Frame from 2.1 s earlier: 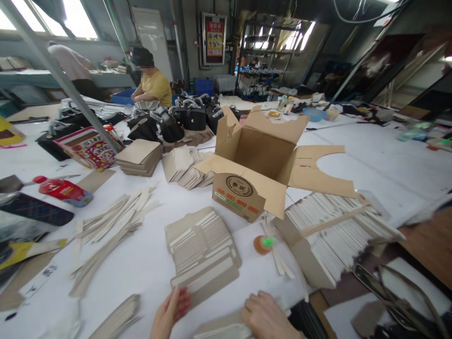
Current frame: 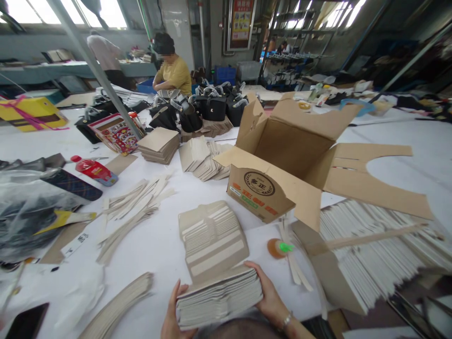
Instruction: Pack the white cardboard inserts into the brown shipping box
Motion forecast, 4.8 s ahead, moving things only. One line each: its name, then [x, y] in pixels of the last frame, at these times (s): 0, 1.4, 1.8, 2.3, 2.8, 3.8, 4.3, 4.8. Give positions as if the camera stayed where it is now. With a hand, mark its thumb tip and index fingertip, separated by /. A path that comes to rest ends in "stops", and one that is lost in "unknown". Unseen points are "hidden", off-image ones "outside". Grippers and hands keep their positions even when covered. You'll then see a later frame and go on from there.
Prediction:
stack of white cardboard inserts: [219, 298] [208, 294] [208, 293] [218, 290] [219, 290] [218, 292] [222, 301] [221, 304]
left hand: [194, 312]/[177, 284] [196, 310]/[192, 282] [196, 310]/[188, 280] [198, 313]/[179, 279] [200, 316]/[179, 277] [202, 327]/[185, 282] [194, 318]/[185, 299] [200, 321]/[188, 295]
right hand: [246, 296]/[246, 266] [229, 301]/[220, 272] [224, 305]/[214, 261] [249, 296]/[244, 253] [243, 294]/[245, 256] [243, 302]/[246, 256] [248, 301]/[245, 277] [247, 309]/[245, 265]

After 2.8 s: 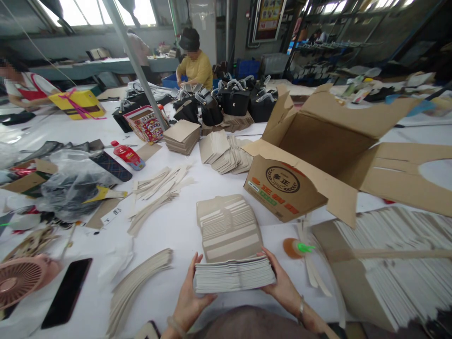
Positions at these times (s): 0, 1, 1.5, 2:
stack of white cardboard inserts: [234, 275] [233, 276] [236, 284] [235, 287]
left hand: [216, 293]/[198, 256] [217, 302]/[202, 262] [210, 294]/[202, 275] [216, 297]/[205, 273]
right hand: [257, 283]/[261, 249] [257, 291]/[261, 249] [262, 290]/[260, 268] [260, 297]/[260, 258]

